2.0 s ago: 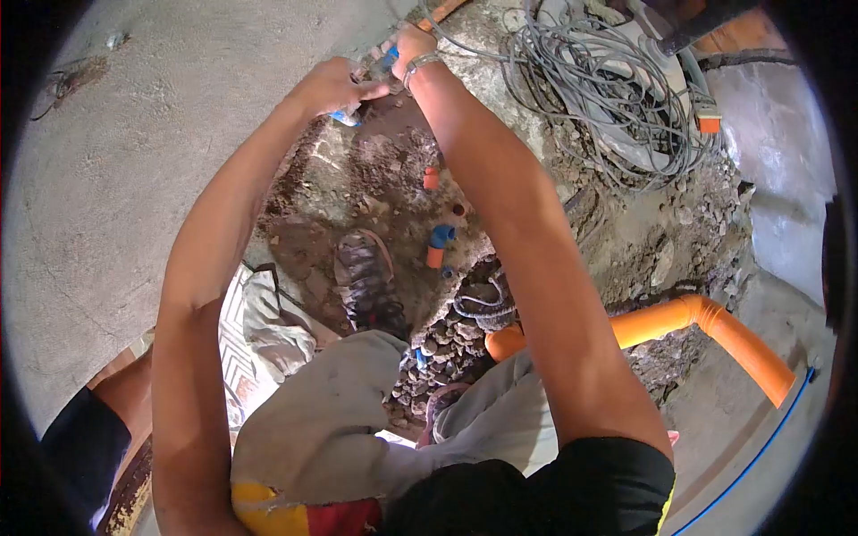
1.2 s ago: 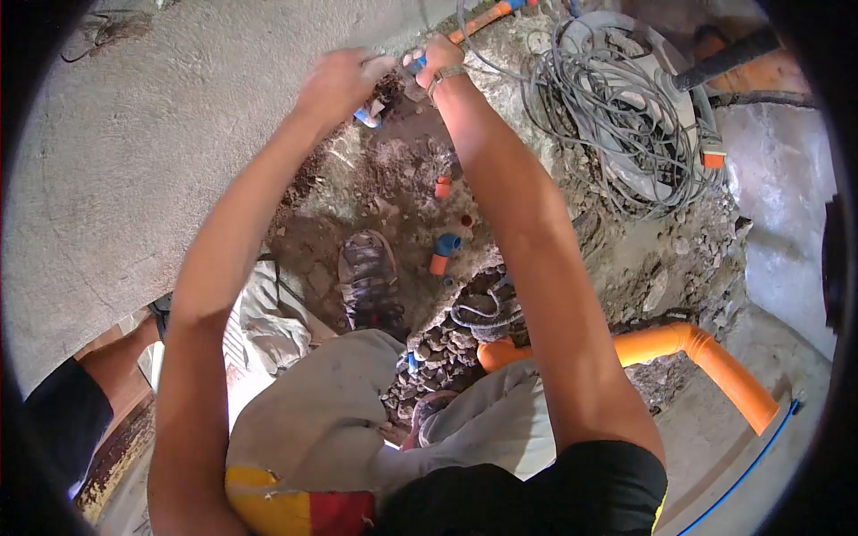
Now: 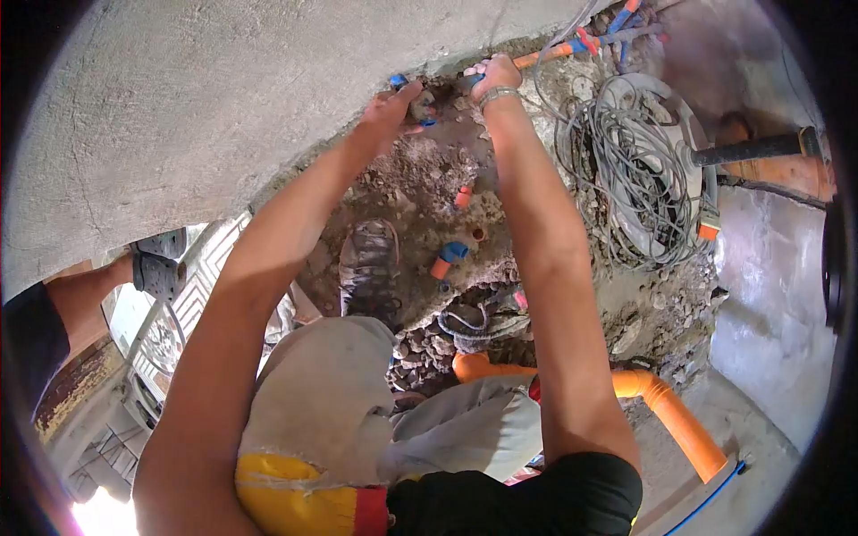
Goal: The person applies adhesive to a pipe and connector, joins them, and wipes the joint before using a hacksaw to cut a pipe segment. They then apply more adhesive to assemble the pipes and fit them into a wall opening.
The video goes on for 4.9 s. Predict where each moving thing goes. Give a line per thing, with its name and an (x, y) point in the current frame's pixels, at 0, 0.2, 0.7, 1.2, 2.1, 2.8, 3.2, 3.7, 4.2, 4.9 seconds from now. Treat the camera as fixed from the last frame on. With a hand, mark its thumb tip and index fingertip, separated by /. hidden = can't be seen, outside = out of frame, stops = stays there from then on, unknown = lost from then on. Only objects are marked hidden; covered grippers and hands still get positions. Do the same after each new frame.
left hand: (419, 82)/(425, 90) (418, 84)/(421, 95) (419, 84)/(421, 93) (438, 86)/(415, 62) (462, 107)/(443, 96) (461, 97)/(446, 101) (468, 69)/(450, 82) (476, 76)/(438, 86) (526, 219)/(556, 201) (508, 58)/(498, 67)
right hand: (492, 55)/(491, 56) (490, 57)/(490, 57) (491, 55)/(493, 57) (493, 58)/(491, 57) (501, 51)/(490, 57) (534, 219)/(522, 218) (560, 215)/(548, 213) (569, 218)/(556, 215) (600, 220)/(590, 215) (538, 270)/(531, 273)

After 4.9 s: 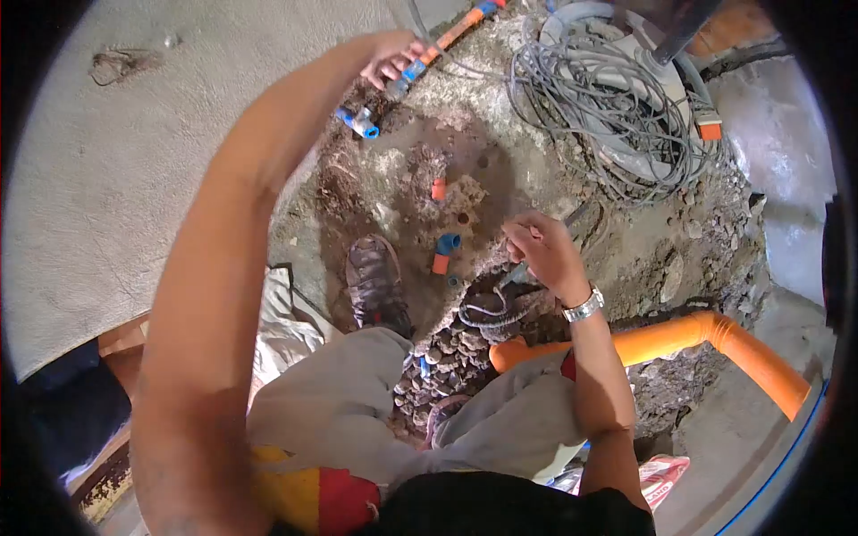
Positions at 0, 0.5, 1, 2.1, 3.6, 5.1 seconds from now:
short straight blue pipe: hidden hidden hidden (640, 440) (688, 390) (455, 300)
left hand: (420, 48)/(421, 59) (426, 59)/(410, 62) (427, 61)/(412, 63) (387, 100)/(390, 104) (413, 250)/(418, 218) (413, 289)/(422, 286)
right hand: (511, 229)/(509, 236) (522, 220)/(522, 228) (522, 220)/(520, 228) (581, 379)/(593, 360) (670, 403)/(668, 398) (481, 308)/(477, 298)

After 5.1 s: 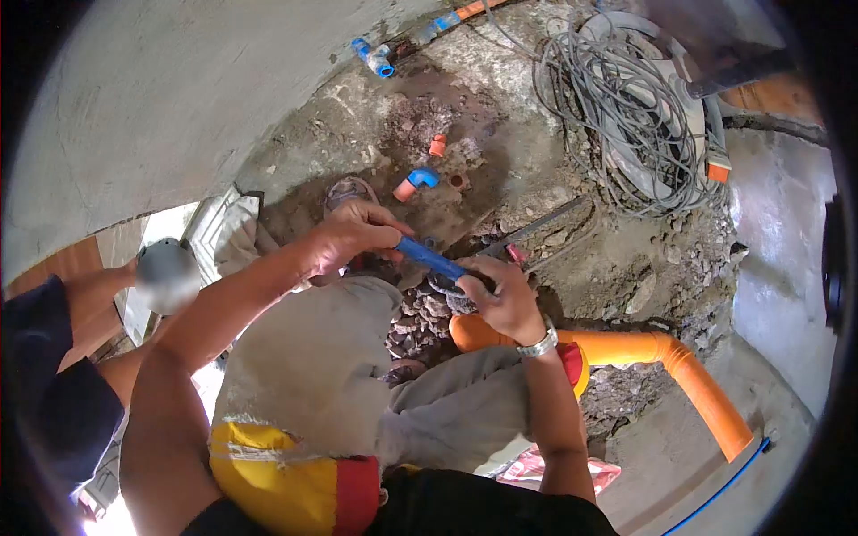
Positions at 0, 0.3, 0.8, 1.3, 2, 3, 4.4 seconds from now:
short straight blue pipe: (440, 264) (457, 265) (526, 230) (518, 228) (494, 271) (469, 249) (509, 40)
blue elbow with orange stub: (417, 181) (417, 181) (417, 181) (432, 198) (398, 220) (403, 201) (433, 26)
left hand: (397, 243)/(405, 242) (410, 235)/(416, 230) (378, 164)/(384, 144) (443, 194)/(446, 180) (431, 223)/(432, 220) (430, 189)/(414, 210) (390, 54)/(368, 56)
right hand: (463, 278)/(460, 266) (460, 284)/(460, 263) (519, 243)/(526, 228) (513, 243)/(521, 229) (484, 278)/(484, 257) (489, 264)/(493, 252) (549, 63)/(542, 43)

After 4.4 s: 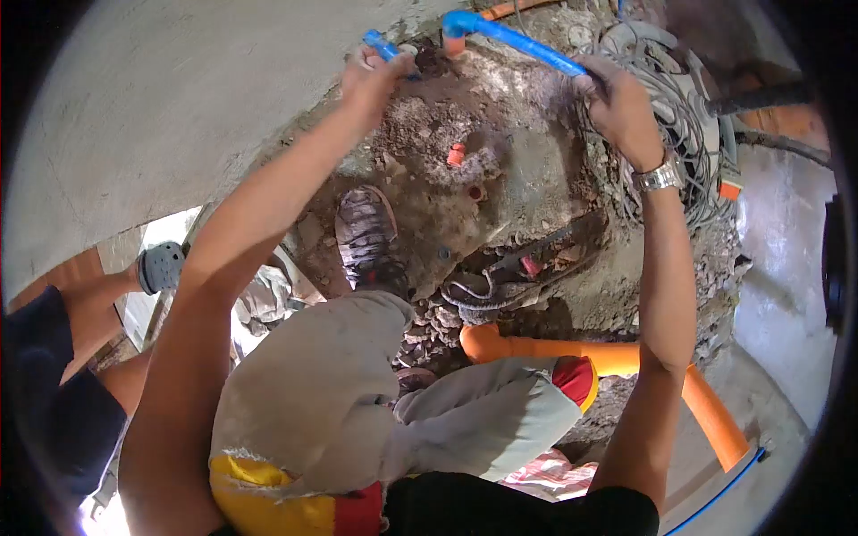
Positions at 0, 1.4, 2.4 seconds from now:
short straight blue pipe: (550, 56) (443, 5) (452, 16)
blue elbow with orange stub: (456, 28) (378, 57) (379, 61)
left hand: (412, 57)/(388, 58) (423, 82)/(384, 60) (385, 69)/(372, 41)
right hand: (583, 81)/(577, 59) (463, 2)/outside (471, 12)/(444, 6)

